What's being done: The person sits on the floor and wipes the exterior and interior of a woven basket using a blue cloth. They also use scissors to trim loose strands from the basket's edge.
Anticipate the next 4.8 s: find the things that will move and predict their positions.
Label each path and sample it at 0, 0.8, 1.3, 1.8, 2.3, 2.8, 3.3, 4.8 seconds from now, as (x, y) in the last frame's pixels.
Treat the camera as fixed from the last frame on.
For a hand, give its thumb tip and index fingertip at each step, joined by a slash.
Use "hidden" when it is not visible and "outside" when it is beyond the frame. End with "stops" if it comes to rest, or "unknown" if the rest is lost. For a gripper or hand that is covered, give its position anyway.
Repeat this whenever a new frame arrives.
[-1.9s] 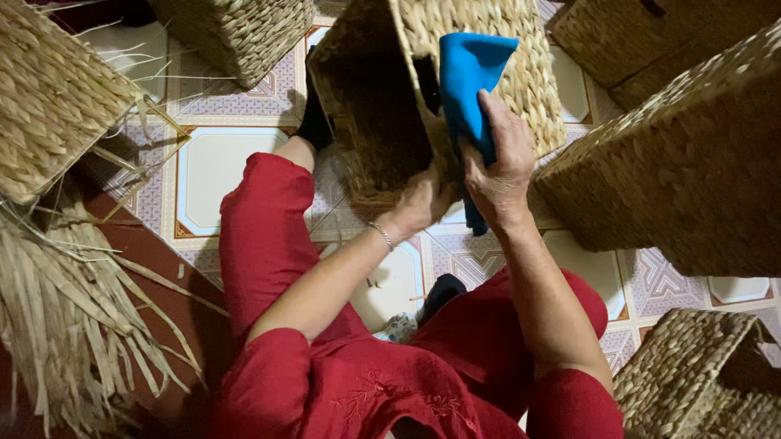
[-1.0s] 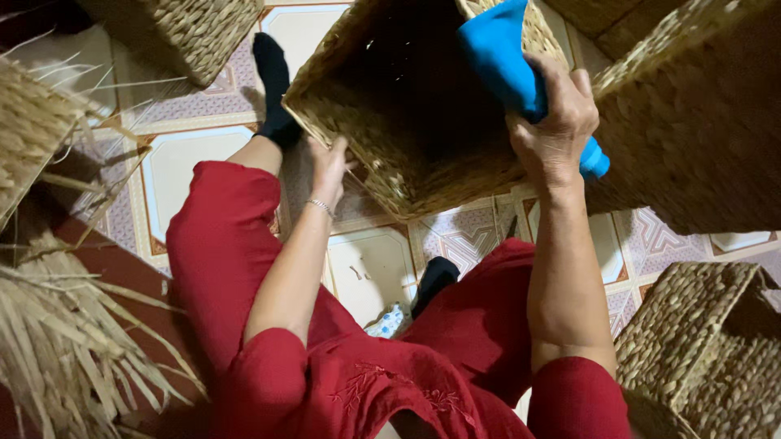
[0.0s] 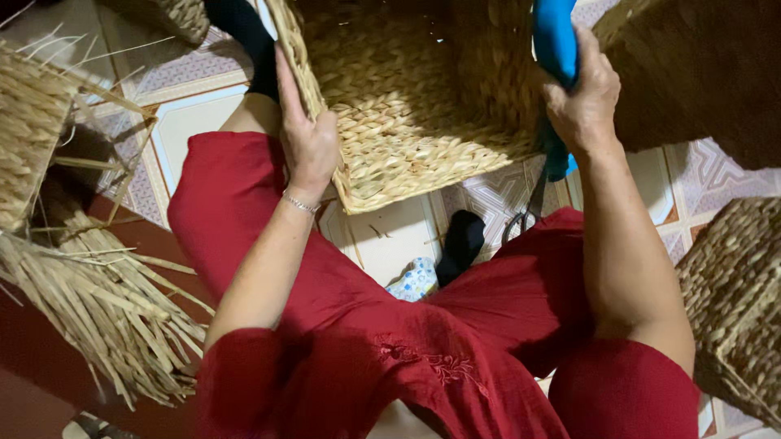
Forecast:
woven square basket: (415, 79) (429, 109) (427, 119) (415, 112) (402, 86) (419, 100) (430, 95) (423, 89)
blue cloth: (556, 61) (592, 91) (608, 103) (623, 115) (553, 56) (550, 2) (332, 30) (586, 8)
left hand: (320, 113)/(275, 49) (336, 112)/(287, 73) (337, 128)/(290, 93) (326, 116)/(280, 81) (329, 123)/(281, 82) (349, 152)/(305, 113) stops
right hand: (549, 81)/(575, 26) (592, 97)/(618, 54) unknown

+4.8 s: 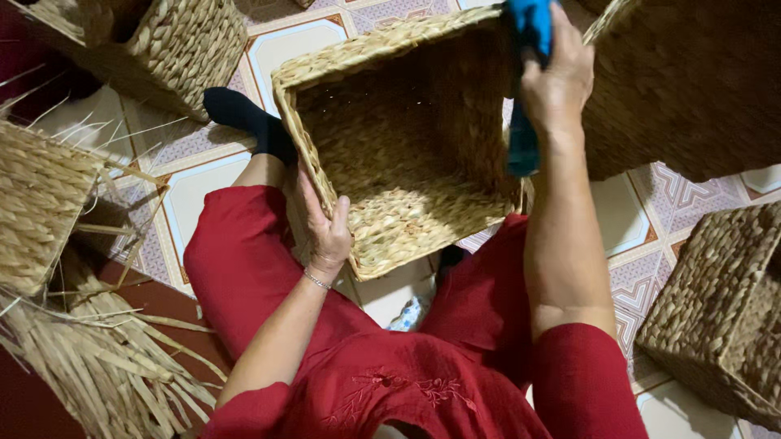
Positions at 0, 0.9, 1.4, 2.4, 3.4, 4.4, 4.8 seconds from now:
woven square basket: (403, 140) (394, 135) (388, 140) (385, 148) (376, 119) (393, 129) (387, 126)
blue cloth: (528, 67) (510, 125) (509, 123) (511, 141) (492, 138) (434, 194) (403, 210)
left hand: (342, 198)/(301, 165) (361, 73)/(357, 44) (372, 40)/(376, 41) (279, 80)/(268, 64) (304, 136)/(281, 93) (317, 138)/(283, 111) (314, 133)/(283, 110)
right hand: (523, 60)/(544, 5) (498, 136)/(520, 94) (498, 136)/(518, 89) (500, 150)/(518, 111) (500, 172)/(492, 125) (445, 215)/(428, 182) (432, 230)/(401, 199)

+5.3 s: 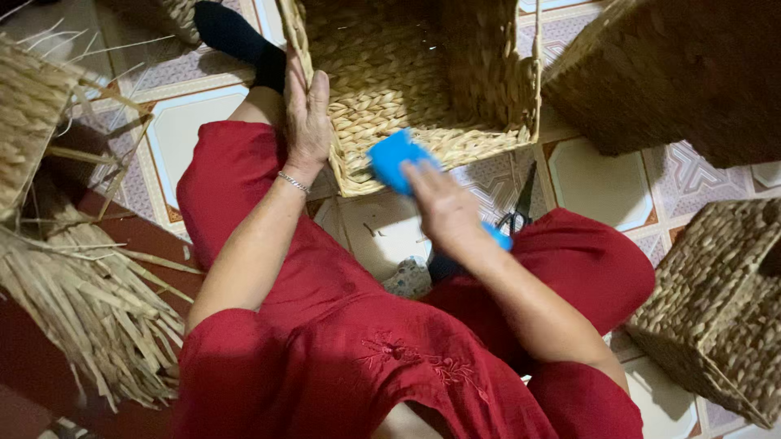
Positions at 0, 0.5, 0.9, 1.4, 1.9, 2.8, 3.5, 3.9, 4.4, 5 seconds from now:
woven square basket: (415, 73) (413, 57) (417, 53) (444, 41) (442, 38) (441, 33) (435, 64) (434, 66) (425, 78) (412, 71)
blue cloth: (412, 173) (389, 206) (411, 138) (310, 77) (330, 132) (341, 163) outside outside outside (557, 18)
left hand: (318, 79)/(295, 49) (330, 162)/(309, 122) (367, 174)/(320, 132) (393, 181)/(378, 162) (400, 186)/(369, 152) (407, 192)/(379, 154) (392, 197)/(355, 153) (394, 201)/(366, 162) (382, 209)/(347, 168) (375, 211)/(339, 169)
right hand: (427, 196)/(406, 163) (386, 209)/(371, 170) (406, 145)/(402, 99) (344, 96)/(289, 71) (370, 149)/(314, 128) (367, 176)/(324, 162) outside outside (409, 4)/outside outside

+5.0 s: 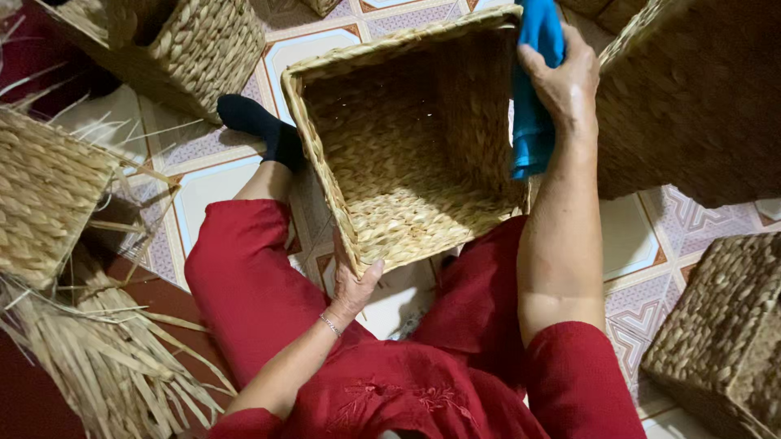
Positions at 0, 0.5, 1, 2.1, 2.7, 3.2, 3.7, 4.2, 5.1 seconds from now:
woven square basket: (409, 137) (389, 119) (395, 133) (393, 148) (397, 140) (389, 131) (399, 148) (394, 139) (394, 126)
blue cloth: (535, 85) (500, 86) (511, 106) (521, 132) (541, 142) (535, 172) (514, 111) (520, 163) (499, 171)
left hand: (382, 263)/(346, 225) (343, 239)/(322, 217) (372, 63)/(368, 42) (310, 175)/(254, 145) (325, 159)/(301, 116) (327, 168)/(305, 125) (335, 195)/(317, 161) (324, 144)/(304, 109) (318, 124)/(296, 89)
right hand: (524, 50)/(551, 21) (493, 79)/(513, 46) (503, 104)/(523, 60) (512, 109)/(530, 70) (531, 149)/(547, 105) (519, 176)/(531, 150) (504, 90)/(524, 55) (506, 177)/(525, 136) (497, 189)/(503, 152)

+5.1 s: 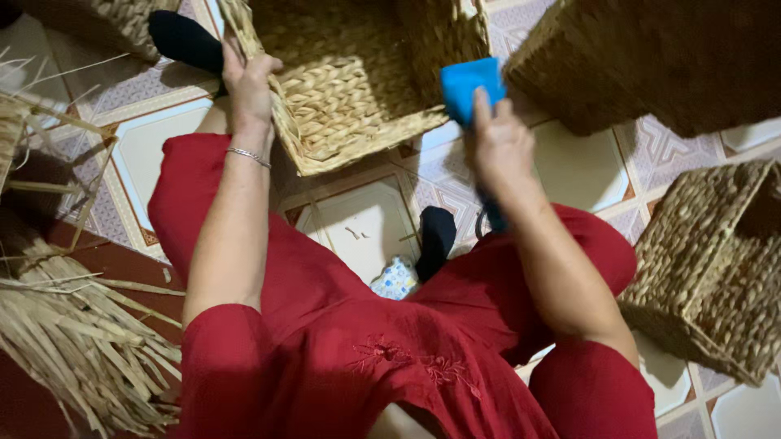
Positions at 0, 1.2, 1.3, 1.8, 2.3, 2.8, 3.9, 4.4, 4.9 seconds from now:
woven square basket: (360, 59) (352, 44) (345, 43) (344, 46) (353, 44) (358, 46) (350, 16) outside outside
blue cloth: (476, 107) (319, 103) (309, 109) (458, 54) (345, 89) (404, 69) (388, 94) (293, 55) (286, 22)
left hand: (272, 57)/(240, 12) (253, 48)/(231, 27) (258, 66)/(237, 42) (260, 76)/(244, 55) (262, 76)/(247, 58) (268, 76)/(255, 56) (340, 110)/(265, 54) (354, 98)/(325, 79) (347, 101)/(311, 53)
right hand: (475, 128)/(480, 84) (344, 139)/(318, 88) (334, 144)/(303, 93) (456, 67)/(457, 27) (363, 117)/(339, 77) (411, 90)/(399, 45) (382, 101)/(375, 59) (288, 81)/(286, 59) (287, 41)/outside

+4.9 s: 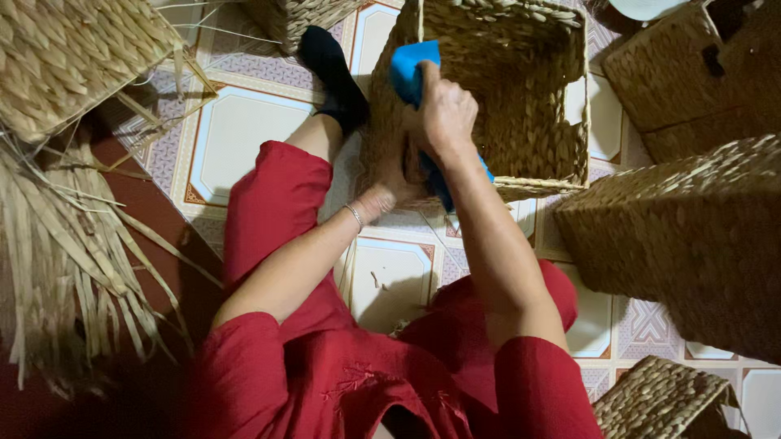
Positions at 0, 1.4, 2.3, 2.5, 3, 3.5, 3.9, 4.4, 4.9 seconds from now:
woven square basket: (482, 98) (483, 143) (487, 137) (488, 137) (490, 134) (490, 135) (489, 133) (487, 135) (482, 142)
blue cloth: (421, 91) (582, 195) (491, 64) (472, 105) (457, 110) (452, 113) (483, 151) (524, 110) (500, 208)
left hand: (431, 171)/(421, 120) (415, 158)/(394, 130) (397, 150)/(390, 123) (394, 148)/(391, 125) (396, 151)/(394, 132) (392, 149)/(395, 130) (393, 148)/(392, 129) (389, 149)/(392, 125) (385, 143)/(386, 121)
right hand: (413, 105)/(425, 68) (576, 177)/(603, 157) (498, 82)/(498, 37) (487, 143)/(472, 102) (476, 112)/(454, 83) (474, 145)/(442, 110) (491, 184)/(478, 145) (536, 138)/(514, 103) (510, 239)/(489, 203)

